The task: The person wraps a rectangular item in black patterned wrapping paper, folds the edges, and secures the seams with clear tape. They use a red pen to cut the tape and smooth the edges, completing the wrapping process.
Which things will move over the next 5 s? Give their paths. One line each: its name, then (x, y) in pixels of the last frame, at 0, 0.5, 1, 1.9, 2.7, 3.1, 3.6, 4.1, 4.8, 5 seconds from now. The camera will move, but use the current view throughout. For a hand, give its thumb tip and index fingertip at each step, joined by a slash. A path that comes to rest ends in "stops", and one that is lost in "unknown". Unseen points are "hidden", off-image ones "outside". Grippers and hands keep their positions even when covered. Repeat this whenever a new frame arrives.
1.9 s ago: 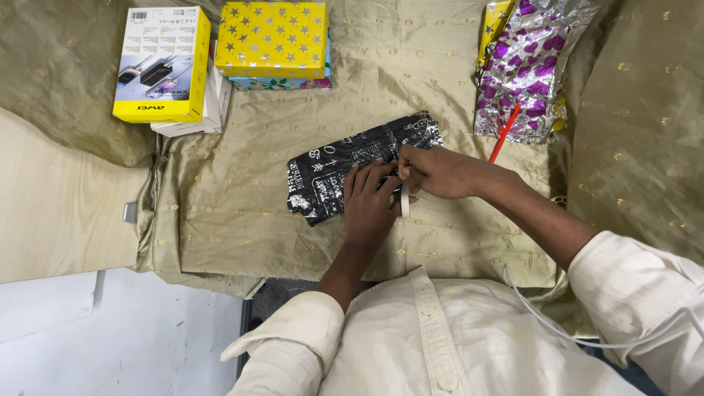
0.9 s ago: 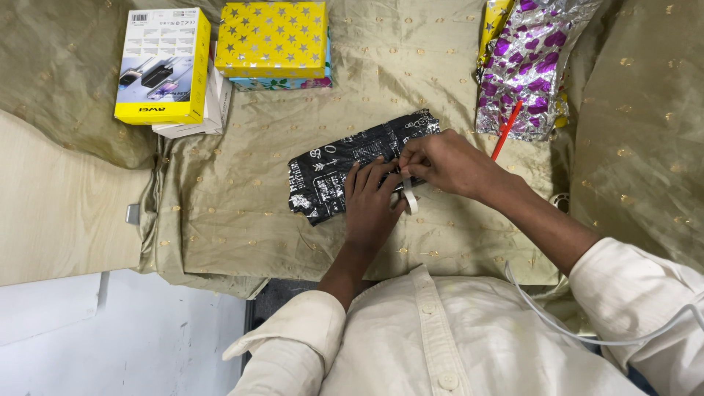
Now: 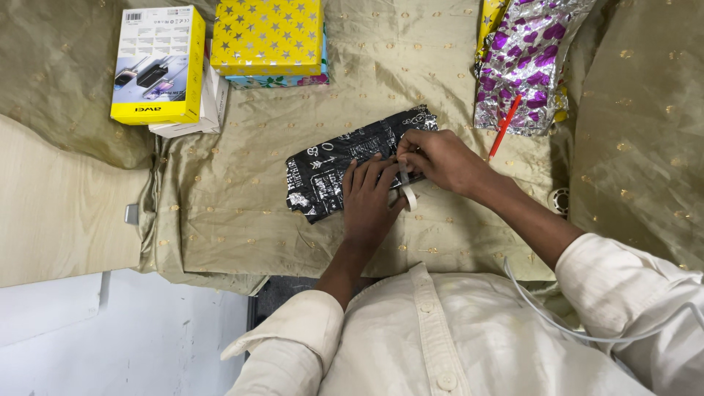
left hand: (406, 202)/(398, 166) (409, 206)/(398, 168) (411, 196)/(400, 175) (413, 195)/(400, 180) (410, 197)/(401, 187) (414, 199)/(404, 192) (413, 198)/(406, 188) (413, 197)/(403, 188) (408, 207)/(402, 174) (398, 195)/(403, 174)
right hand: (404, 158)/(405, 157) (404, 158)/(406, 152) (406, 154)/(408, 148) (403, 161)/(400, 158) (405, 161)/(403, 156) (407, 159)/(405, 157) (407, 160)/(406, 156) (404, 166)/(419, 141) (413, 203)/(416, 203) (414, 203)/(418, 213)

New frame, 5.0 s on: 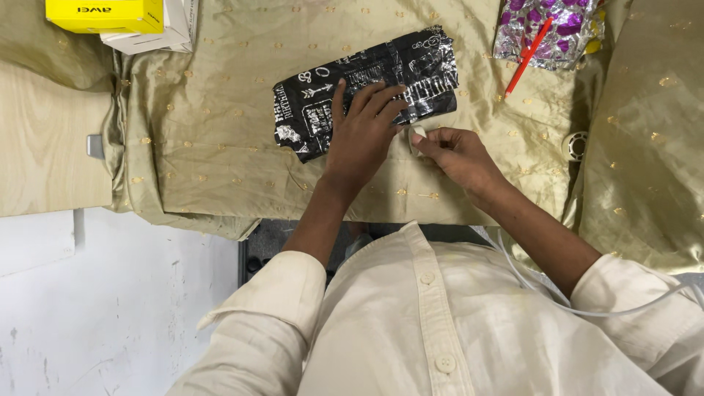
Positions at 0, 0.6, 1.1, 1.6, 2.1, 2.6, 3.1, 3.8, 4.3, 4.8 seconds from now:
black patterned wrapped package: (366, 92) (370, 85) (363, 81) (360, 82) (358, 81) (359, 79) (366, 75) (366, 77) (359, 74) (368, 72)
clear tape roll with white core: (417, 140) (415, 154) (405, 146) (405, 146) (405, 146) (405, 146) (405, 146) (405, 146) (409, 153) (414, 103)
red pen: (528, 57) (528, 57) (522, 57) (504, 39) (448, 94) (437, 101) (489, 76) (503, 59) stops
left hand: (397, 130)/(405, 105) (399, 122)/(400, 105) (407, 128)/(397, 100) (407, 130)/(400, 101) (408, 126)/(400, 107) (408, 122)/(400, 106) (410, 127)/(404, 107) (410, 127)/(404, 112) (411, 138)/(405, 127) (405, 85)/(390, 73)
right hand: (414, 140)/(418, 152) (414, 135)/(420, 167) (509, 71)/(529, 76) (470, 80)/(481, 65) (418, 108)/(427, 96) (414, 110)/(416, 107) (449, 100)/(450, 99) (408, 110)/(433, 61) (407, 107)/(427, 66) (421, 75)/(415, 70)

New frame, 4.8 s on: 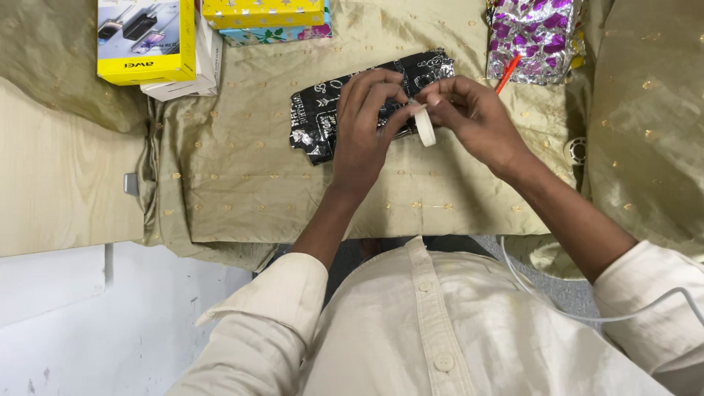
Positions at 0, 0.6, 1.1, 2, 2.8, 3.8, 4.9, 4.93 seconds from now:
clear tape roll with white core: (425, 126) (427, 132) (426, 97) (439, 71) (444, 72) (430, 72) (423, 80) (423, 80)
left hand: (415, 111)/(400, 101) (387, 81)/(380, 70) (387, 56)/(386, 53) (400, 71)/(396, 61) (422, 80)/(406, 65) (403, 65)/(387, 44) (397, 58)/(391, 45) (398, 59)/(391, 45)
right hand: (430, 100)/(424, 95) (428, 101)/(408, 115) (413, 74)/(399, 80) (416, 66)/(417, 55) (421, 57)/(422, 40) (411, 85)/(407, 59) (424, 51)/(415, 54) (424, 50)/(415, 53)

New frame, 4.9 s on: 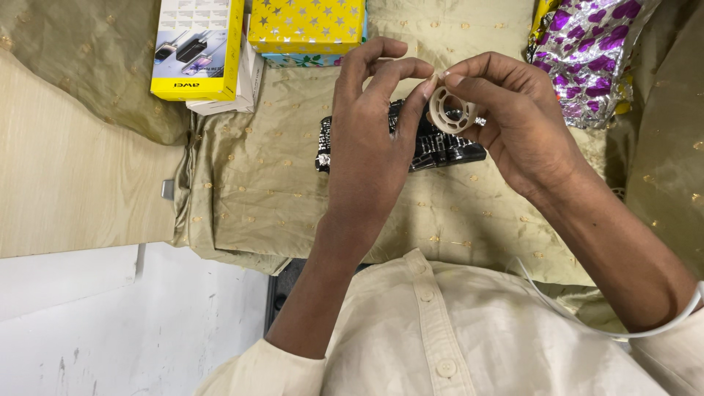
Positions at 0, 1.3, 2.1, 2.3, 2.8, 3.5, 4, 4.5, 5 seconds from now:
clear tape roll with white core: (452, 109) (449, 111) (477, 123) (503, 108) (476, 106) (479, 108) (487, 120) (466, 142) (397, 164)
left hand: (430, 87)/(425, 74) (430, 90)/(421, 82) (431, 98)/(434, 85) (394, 57)/(386, 61) (438, 77)/(434, 75) (439, 84)/(440, 82) (431, 87)/(431, 57) (438, 91)/(433, 95) (396, 132)/(382, 144)
right hand: (457, 80)/(449, 83) (449, 88)/(441, 88) (467, 82)/(442, 84) (488, 70)/(472, 81) (475, 67)/(465, 71) (461, 82)/(460, 72) (479, 82)/(463, 95) (477, 97)/(429, 136) (398, 203)/(394, 170)

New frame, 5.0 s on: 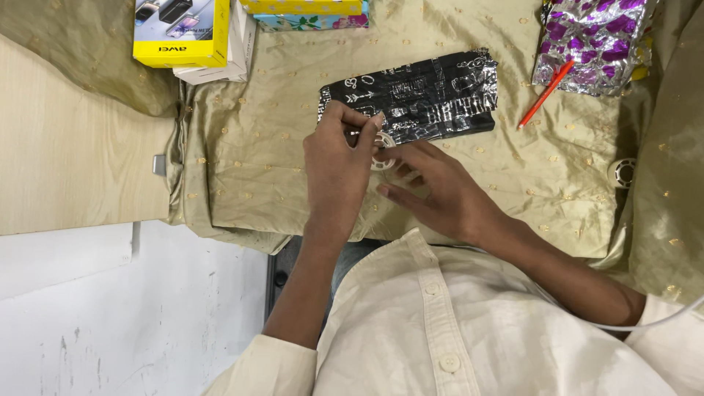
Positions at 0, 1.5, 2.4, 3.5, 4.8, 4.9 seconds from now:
black patterned wrapped package: (408, 101) (430, 85) stops
clear tape roll with white core: (381, 152) (404, 154) (402, 160) (391, 166) (388, 160) (388, 160)
red pen: (546, 95) (546, 95) (546, 95) (546, 95) (539, 63) (480, 87)
left hand: (379, 119)/(365, 131) (396, 99)/(382, 66) (382, 167)/(393, 122) (380, 132)/(384, 127) (394, 146)/(382, 128) (393, 147)/(383, 126)
right hand: (382, 190)/(378, 157) (401, 147)/(406, 169) (399, 151)/(401, 169) (391, 152)/(402, 178) (505, 79)/(509, 69) (452, 98)/(454, 89)

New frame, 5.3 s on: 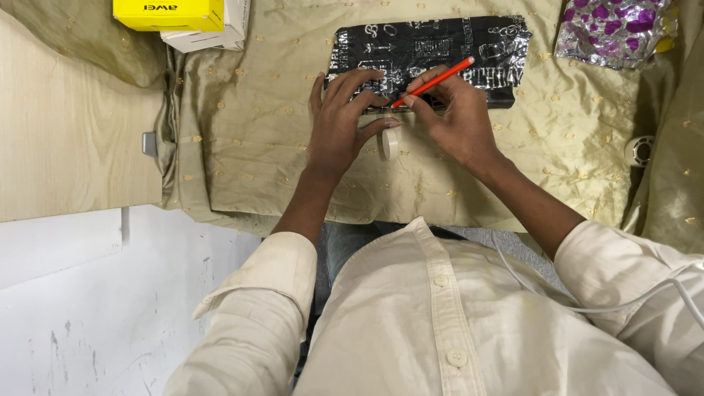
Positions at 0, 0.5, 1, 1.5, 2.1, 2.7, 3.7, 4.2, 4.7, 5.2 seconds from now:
black patterned wrapped package: (426, 64) (425, 59) (427, 61) (432, 61) (434, 61) (435, 61) (398, 116) stops
clear tape roll with white core: (389, 143) (389, 143) (389, 143) (389, 143) (389, 143) (389, 143) (428, 140) (437, 144) (445, 137) (446, 137)
red pen: (432, 82) (418, 96) (422, 104) (421, 63) (411, 75) (408, 84) (473, 141) (473, 141) hidden hidden
left hand: (396, 127)/(383, 107) (392, 121)/(381, 104) (396, 122)/(382, 103) (400, 127)/(383, 97) (390, 122)/(385, 114) (390, 154)/(380, 147) (415, 118)/(416, 108) (413, 111)/(414, 99) (426, 109)/(435, 97) (431, 110)/(433, 104)
right hand: (410, 101)/(410, 91) (405, 109)/(400, 101) (408, 118)/(404, 112) (392, 112)/(427, 66) (394, 115)/(426, 65) (396, 119)/(424, 73) (440, 108)/(427, 114) (431, 117)/(424, 125) (443, 109)/(433, 113) (444, 109)/(436, 113)

